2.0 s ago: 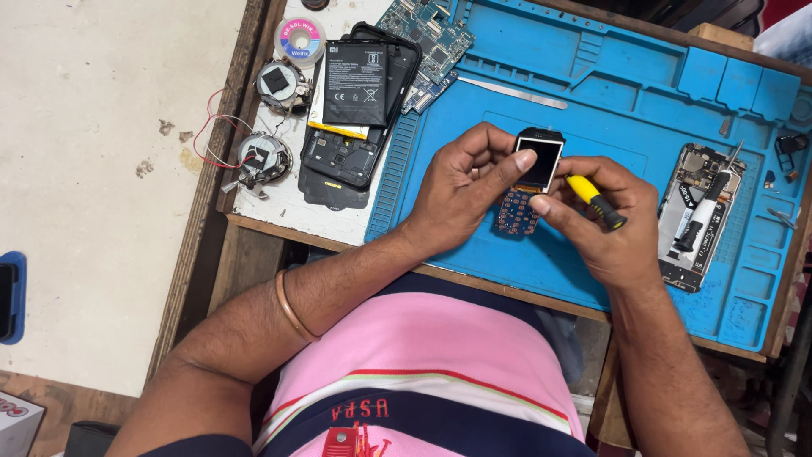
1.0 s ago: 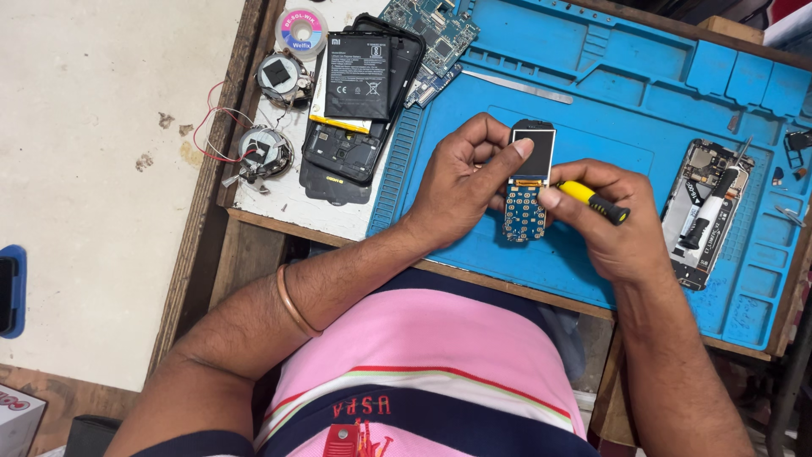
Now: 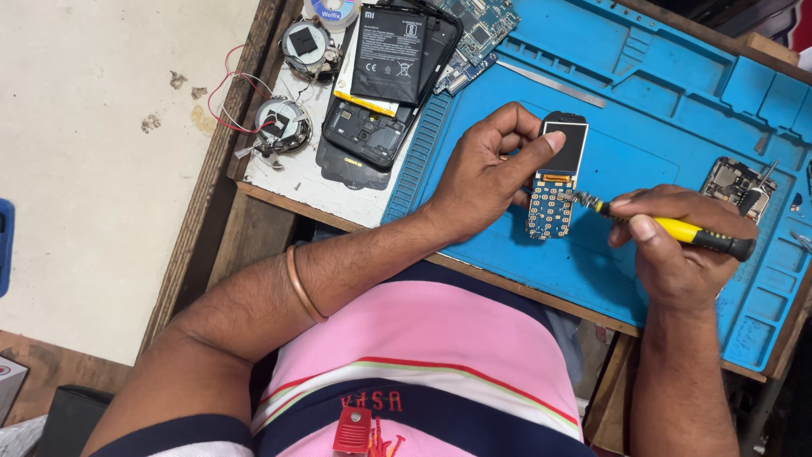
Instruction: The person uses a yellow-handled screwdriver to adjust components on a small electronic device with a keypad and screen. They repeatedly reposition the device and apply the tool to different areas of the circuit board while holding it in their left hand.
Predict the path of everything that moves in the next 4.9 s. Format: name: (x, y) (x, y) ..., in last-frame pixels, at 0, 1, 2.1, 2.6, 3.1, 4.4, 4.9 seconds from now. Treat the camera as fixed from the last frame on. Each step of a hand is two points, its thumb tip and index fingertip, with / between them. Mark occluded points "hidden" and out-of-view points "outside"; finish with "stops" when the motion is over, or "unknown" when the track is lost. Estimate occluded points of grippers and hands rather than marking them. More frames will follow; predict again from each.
yellow and black screwdriver: (662, 225) (660, 226) (671, 223) (674, 218) (668, 220) (655, 219) (635, 222)
right hand: (638, 218)/(630, 205) (638, 218)/(630, 216) (651, 216)/(637, 214) (663, 211)/(646, 209) (653, 212)/(641, 207) (639, 211)/(627, 211) (619, 218)/(607, 214)

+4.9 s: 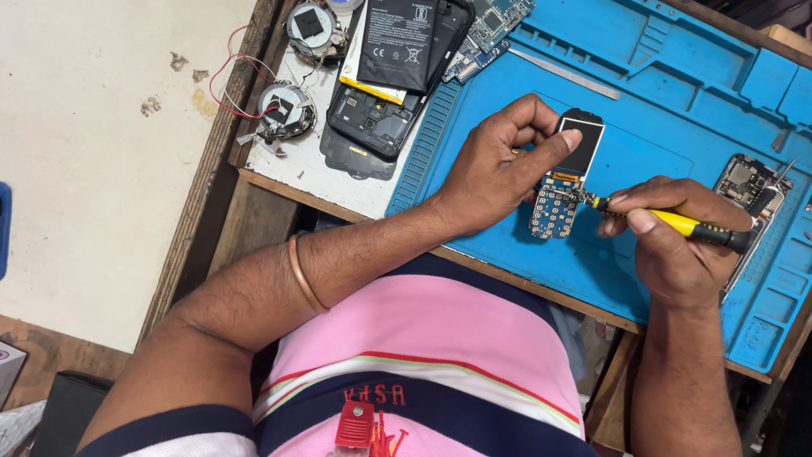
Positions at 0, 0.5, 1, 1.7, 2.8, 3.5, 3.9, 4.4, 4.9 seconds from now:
keypad phone circuit board with screen: (566, 174) (566, 174) (565, 174) (564, 172) (567, 170) (570, 169) (558, 164) (572, 167) (582, 188)
yellow and black screwdriver: (653, 217) (652, 222) (645, 227) (660, 230) (692, 210) (622, 432) (552, 442) (667, 180) (657, 183)
left hand: (570, 140)/(557, 146) (569, 139)/(556, 145) (569, 140)/(555, 146) (567, 136)/(559, 143) (567, 133)/(560, 138) (569, 134)/(561, 140) (560, 129)/(551, 136) (578, 133)/(569, 134) (592, 167)/(586, 164)
right hand: (637, 212)/(624, 207) (634, 219)/(619, 217) (625, 229)/(611, 226) (645, 231)/(632, 227) (682, 205)/(664, 205) (662, 247)/(652, 239) (627, 315)/(629, 300) (641, 175)/(648, 167) (620, 187)/(643, 184)

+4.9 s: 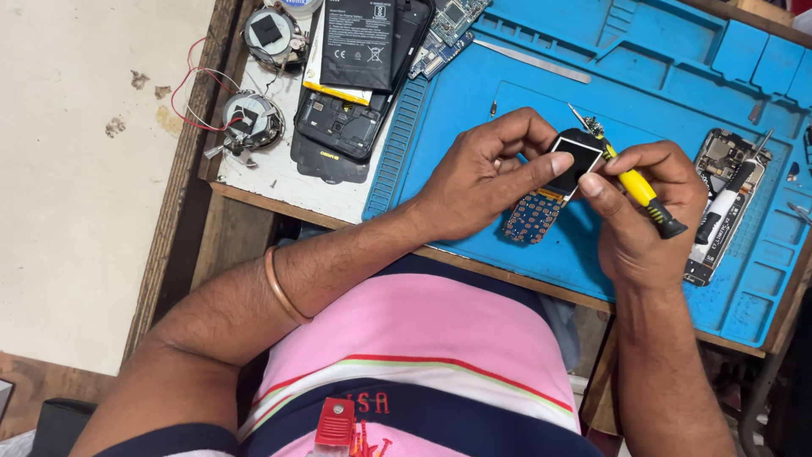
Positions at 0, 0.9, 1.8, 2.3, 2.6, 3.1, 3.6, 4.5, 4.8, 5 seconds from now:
yellow and black screwdriver: (628, 178) (633, 177) (635, 173) (641, 170) (643, 169) (640, 172) (637, 177) (638, 171) stops
left hand: (559, 167)/(555, 164) (556, 173)/(573, 129) (555, 174)/(573, 139) (557, 187)/(576, 130) (553, 173)/(570, 126) (555, 174)/(572, 141) (558, 173)/(572, 145) (565, 186)/(565, 180) (564, 189)/(560, 187) (562, 173)/(550, 179)
right hand: (592, 184)/(615, 179) (588, 179)/(619, 174) (591, 175)/(619, 170) (602, 168)/(625, 167) (600, 170)/(628, 167) (598, 174)/(626, 169) (597, 175)/(624, 173) (598, 172)/(625, 171) (598, 174)/(624, 173) (612, 166)/(627, 164)

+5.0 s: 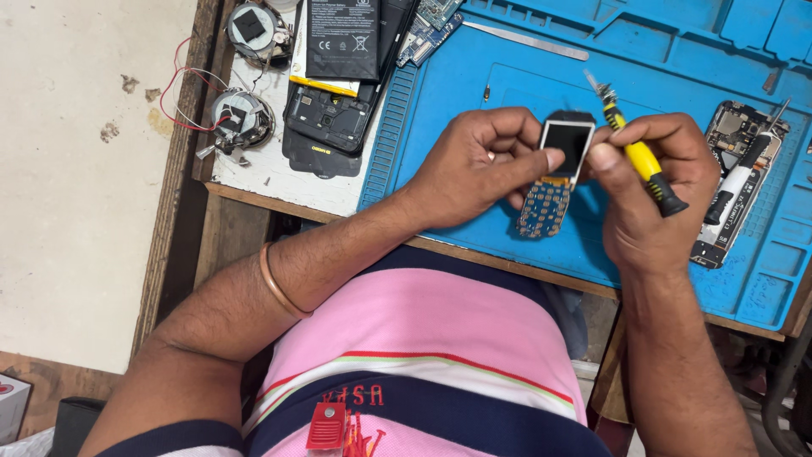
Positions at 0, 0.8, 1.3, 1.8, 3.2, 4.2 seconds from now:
keypad phone circuit board with screen: (556, 175) (525, 116) stops
yellow and black screwdriver: (636, 150) (621, 198) (606, 200) (610, 203) (631, 195) (633, 193)
left hand: (557, 157)/(545, 163) (516, 97)/(511, 108) (522, 107)/(518, 113) (523, 106)/(520, 115) (522, 104)/(519, 113) (520, 103)/(514, 112)
right hand: (610, 146)/(627, 144) (595, 186)/(595, 173) (576, 185)/(575, 173) (579, 185)/(578, 175) (601, 176)/(597, 174) (608, 175)/(606, 167)

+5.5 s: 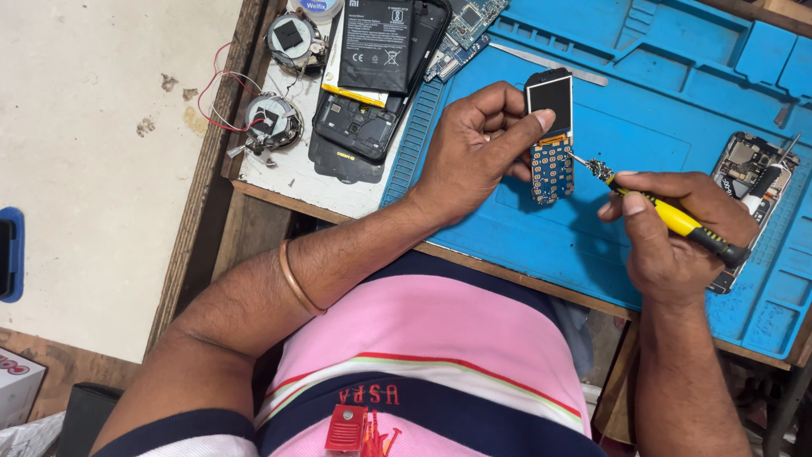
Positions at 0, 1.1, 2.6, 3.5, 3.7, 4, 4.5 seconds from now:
yellow and black screwdriver: (658, 208) (645, 220) (666, 215) (638, 222) (639, 225) (643, 229) (659, 215)
right hand: (631, 184)/(628, 177) (622, 206)/(621, 191) (636, 193)/(633, 186) (608, 207)/(606, 201) (606, 208)/(602, 203) (613, 214)/(607, 209) (637, 206)/(633, 195)

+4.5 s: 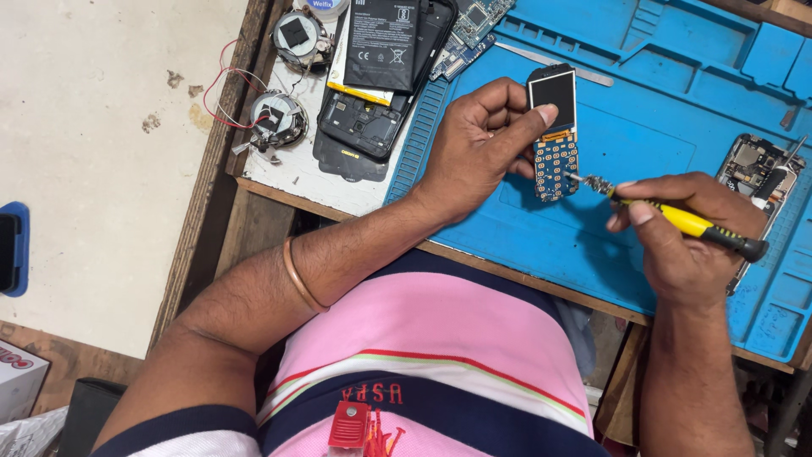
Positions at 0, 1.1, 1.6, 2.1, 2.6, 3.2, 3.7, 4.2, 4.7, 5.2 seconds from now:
keypad phone circuit board with screen: (554, 133) (578, 180) (591, 179) (597, 178) (604, 186) (605, 187) (594, 195) stops
yellow and black screwdriver: (665, 213) (645, 172) (664, 161) (672, 159) (678, 159) (671, 171) (666, 181) (670, 181) (674, 190) (670, 190)
left hand: (546, 115)/(544, 123) (577, 171)/(577, 173) (579, 171)/(589, 160) (581, 171)/(592, 161) (586, 182)/(587, 175) (595, 179)/(605, 163) (588, 188)/(601, 172) (578, 183)/(588, 142) (582, 177)/(589, 129) (581, 184)/(584, 121)
right hand: (643, 204)/(638, 192) (614, 181)/(627, 146) (624, 170)/(638, 147) (636, 172)/(649, 146) (635, 173)/(658, 140) (624, 179)/(635, 153) (631, 190)/(644, 166) (620, 189)/(636, 156) (624, 199)/(656, 152) (617, 199)/(655, 149)

